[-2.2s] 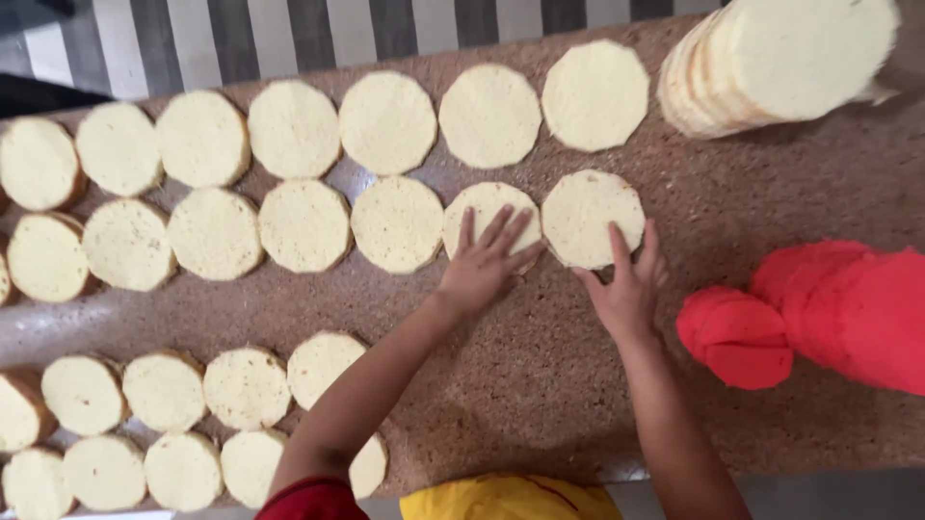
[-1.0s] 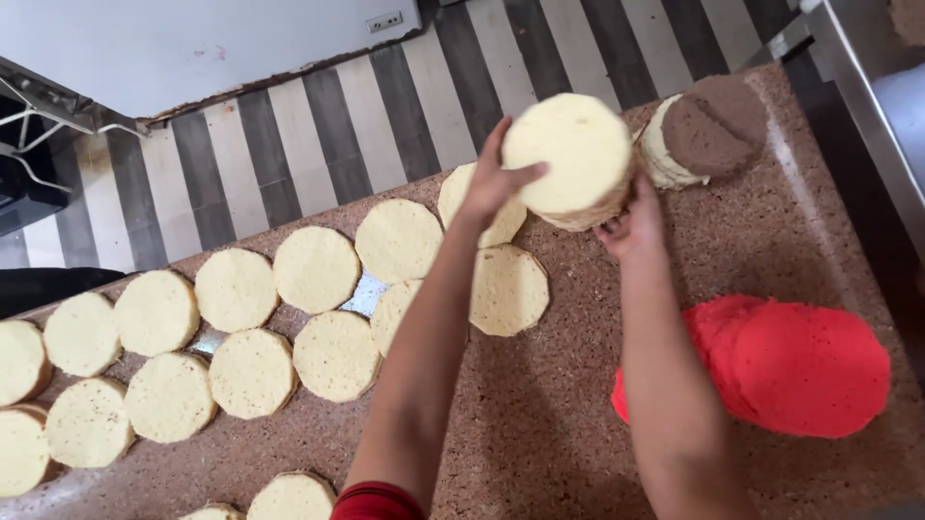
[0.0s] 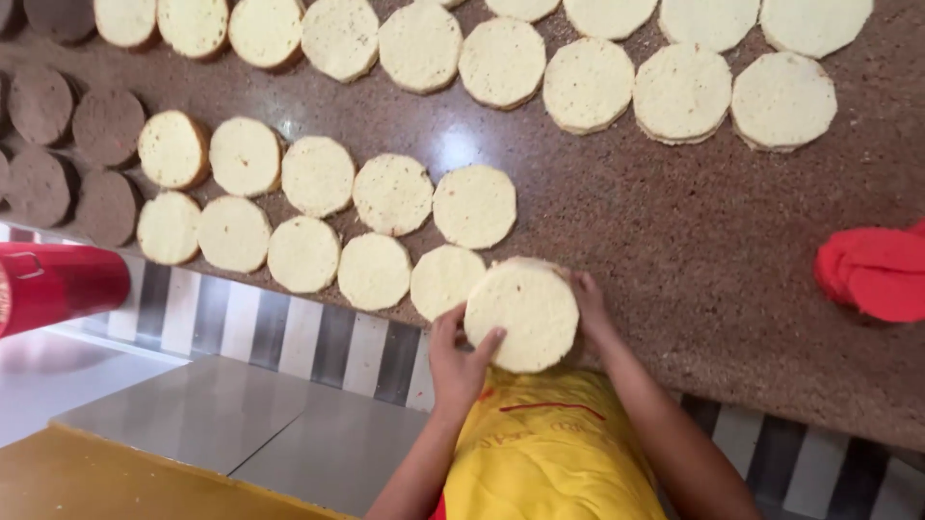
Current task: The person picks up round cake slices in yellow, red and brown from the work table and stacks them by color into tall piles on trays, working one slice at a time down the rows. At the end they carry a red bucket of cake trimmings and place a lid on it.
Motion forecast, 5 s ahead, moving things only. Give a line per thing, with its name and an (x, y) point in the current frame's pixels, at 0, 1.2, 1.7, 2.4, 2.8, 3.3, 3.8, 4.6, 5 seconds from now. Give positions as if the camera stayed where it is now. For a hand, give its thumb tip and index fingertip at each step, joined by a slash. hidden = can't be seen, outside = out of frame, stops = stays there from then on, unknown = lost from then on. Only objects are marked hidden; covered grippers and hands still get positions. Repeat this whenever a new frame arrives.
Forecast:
stack of yellow cake slices: (522, 313) (527, 299) (624, 354) (563, 336) (836, 389) (818, 383) stops
yellow cake slice: hidden (604, 312) (603, 320) (601, 331) stops
yellow cake slice: hidden hidden hidden (682, 344) (714, 360) stops
yellow cake slice: hidden hidden hidden hidden hidden (519, 308) (558, 224) (625, 253) (625, 253)
left hand: (503, 332)/(471, 303) (510, 304)/(480, 268) (575, 353)/(548, 315) (552, 343)/(528, 297) (585, 302)/(574, 259) (530, 297)/(536, 268) (553, 228)/(561, 181) (850, 275)/(789, 231) (895, 242)/(804, 224)
right hand: (573, 278)/(565, 280) (620, 317)/(654, 305) (647, 348)/(667, 317) (684, 359)/(735, 333) (827, 396)/(869, 385) (646, 333)/(664, 286) (652, 304)/(654, 282) (711, 315)/(717, 293) (701, 333)/(699, 309)

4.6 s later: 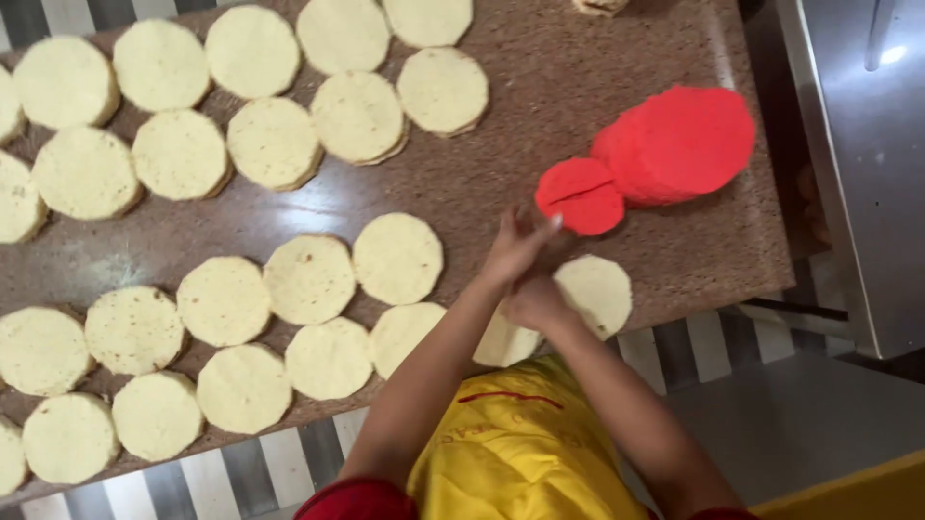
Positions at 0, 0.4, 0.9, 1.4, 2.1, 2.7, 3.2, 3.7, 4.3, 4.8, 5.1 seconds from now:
yellow cake slice: hidden hidden (514, 241) (462, 266) stops
yellow cake slice: hidden hidden hidden hidden hidden (575, 297) (523, 240) stops
red cake slice: hidden hidden hidden hidden hidden hidden hidden (749, 45) (736, 83) (680, 298) (702, 255)
small red cake stack with split top: (580, 196) (571, 191) (574, 153) (563, 100) stops
left hand: (553, 221)/(512, 200) (590, 173)/(537, 183) (581, 128)/(534, 139) (550, 173)/(522, 172) (605, 115)/(570, 120) (450, 366)/(459, 356) (612, 350)/(604, 326) (802, 236)/(778, 219) (676, 345)/(659, 333) (640, 353)/(624, 333) (647, 347)/(633, 325)
right hand: (498, 297)/(498, 274) (489, 320)/(486, 297) (518, 242)/(528, 217) (708, 209)/(680, 213) (737, 146)/(709, 155) (598, 282)/(600, 264) (682, 173)/(680, 174) (787, 37)/(776, 53) (786, 83)/(765, 72) (722, 293)/(698, 276) (759, 256)/(720, 238)

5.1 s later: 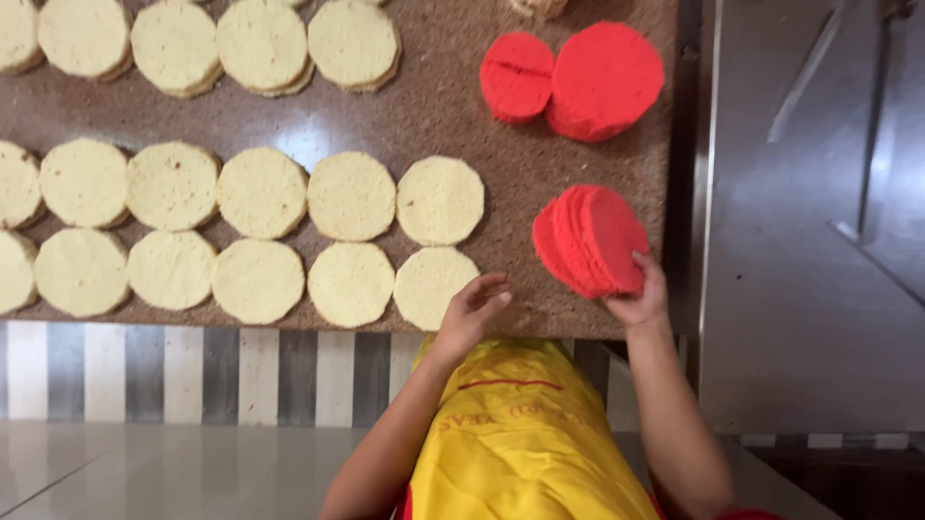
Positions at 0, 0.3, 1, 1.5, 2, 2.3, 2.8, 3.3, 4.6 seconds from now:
red cake slice: (593, 240) (685, 71) (660, 24) (694, 54) (540, 261) (552, 256) (555, 250) (523, 255) (531, 195)
left hand: (505, 297)/(505, 277) (491, 281)/(491, 265) (475, 266)/(471, 256) (454, 270)/(453, 259) (464, 285)/(465, 276) (511, 271)/(513, 250) (518, 274)/(522, 246) (456, 266)/(448, 245) (521, 324)/(545, 285)
right hand: (636, 252)/(615, 232) (719, 96)/(714, 80) (678, 26)/(707, 8) (738, 57)/(713, 42) (564, 256)/(561, 230) (584, 258)/(566, 243) (590, 248)/(558, 233) (549, 252)/(547, 229) (643, 55)/(647, 68)

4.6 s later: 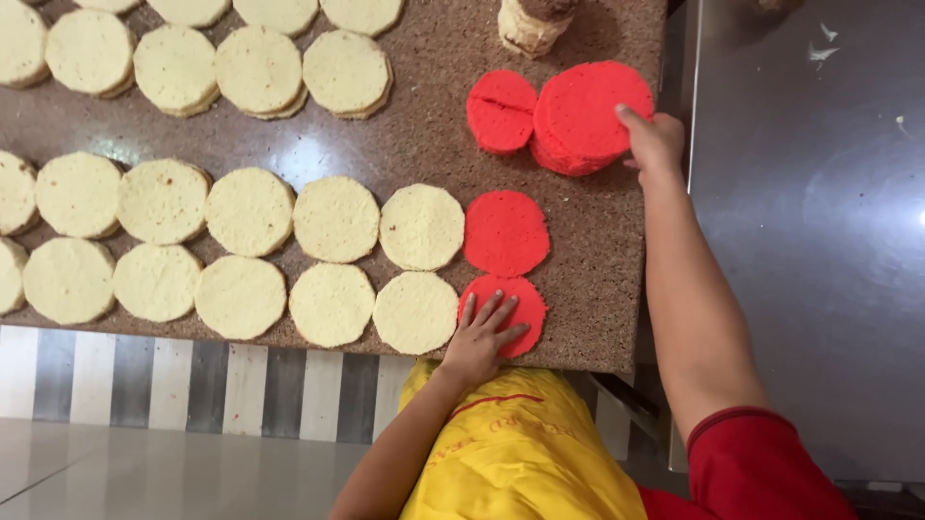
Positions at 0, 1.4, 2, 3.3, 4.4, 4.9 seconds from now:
red cake slice: (502, 315) (525, 333) stops
red cake slice: (593, 116) (617, 323) (649, 264) (635, 248) (654, 238) (654, 238)
large red cake slices: hidden (604, 127) (604, 127) (604, 127) (604, 127) (634, 139)
left hand: (502, 365)/(527, 327) (523, 370)/(542, 330) (528, 374)/(542, 328) (589, 244)/(580, 217) (590, 153)/(577, 155) (622, 146)/(590, 150)
right hand: (626, 105)/(632, 116) (631, 330)/(652, 306) (658, 269)/(678, 251) (638, 262)/(656, 250) (668, 206)/(684, 197) (664, 146)/(655, 147)

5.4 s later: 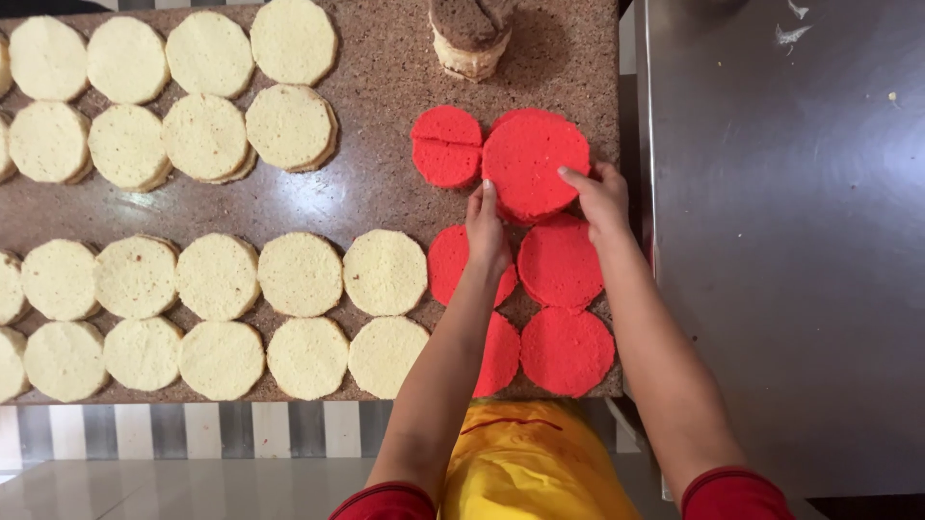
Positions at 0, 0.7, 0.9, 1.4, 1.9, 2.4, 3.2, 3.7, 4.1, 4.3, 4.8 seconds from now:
large red cake slices: (536, 163) (705, 263) (773, 380) (741, 417) (765, 402) stops
cracked red cake slice: hidden (545, 165) (549, 160) (549, 154) (549, 153) (540, 164) (847, 391) (846, 383) (838, 309) (844, 297) (853, 318)
left hand: (485, 184)/(497, 180) (534, 174)/(500, 175) (533, 172)/(492, 179) (517, 159)/(493, 160) (514, 170)/(507, 169) (515, 155)/(496, 143) (856, 352)/(793, 317) (790, 361)/(785, 321) (808, 287)/(779, 249) (810, 280)/(784, 243) (713, 429)/(718, 377)
right hand: (561, 171)/(579, 162) (753, 294)/(733, 269) (807, 406)/(803, 378) (767, 448)/(783, 420) (656, 237)/(682, 197) (559, 126)/(563, 134) (850, 375)/(844, 362) (818, 369)/(836, 350) (832, 292)/(844, 274) (834, 280)/(848, 261) (912, 368)/(905, 354)

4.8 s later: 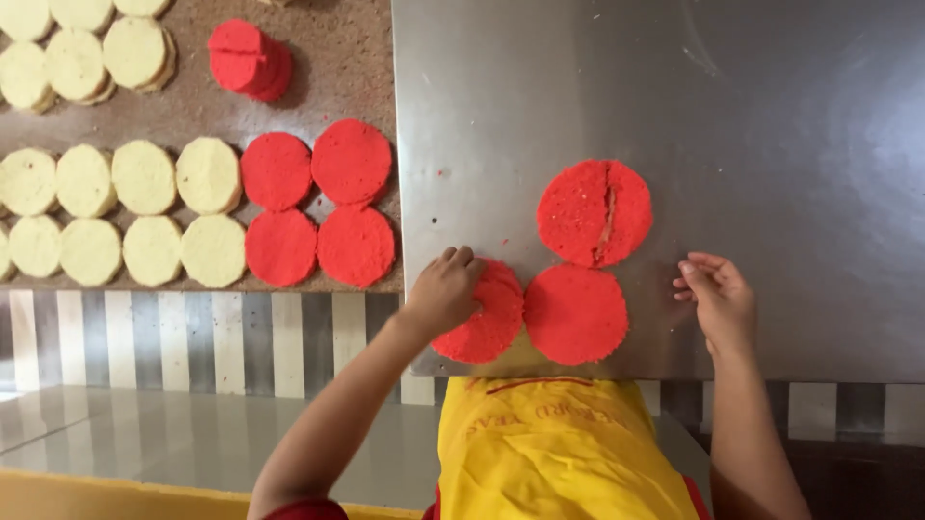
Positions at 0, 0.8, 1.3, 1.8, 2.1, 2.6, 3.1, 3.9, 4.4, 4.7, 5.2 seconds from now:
large red cake slice: (484, 296) (476, 184) (484, 213) (483, 194) stops
small red cake stack with split top: (246, 58) (246, 58) (246, 58) (246, 58) (208, 19) (231, 22) outside outside stops
left hand: (475, 310)/(483, 263) (447, 262)/(423, 228) (453, 233)/(430, 207) (246, 164)/(249, 153) (241, 80)/(193, 17) (230, 55)/outside outside outside outside outside outside
right hand: (687, 267)/(689, 257) (655, 265)/(675, 253) (643, 231)/(651, 223) (549, 177)/(563, 167) (279, 61)/(309, 47) (274, 18)/(294, 32) outside outside outside outside outside

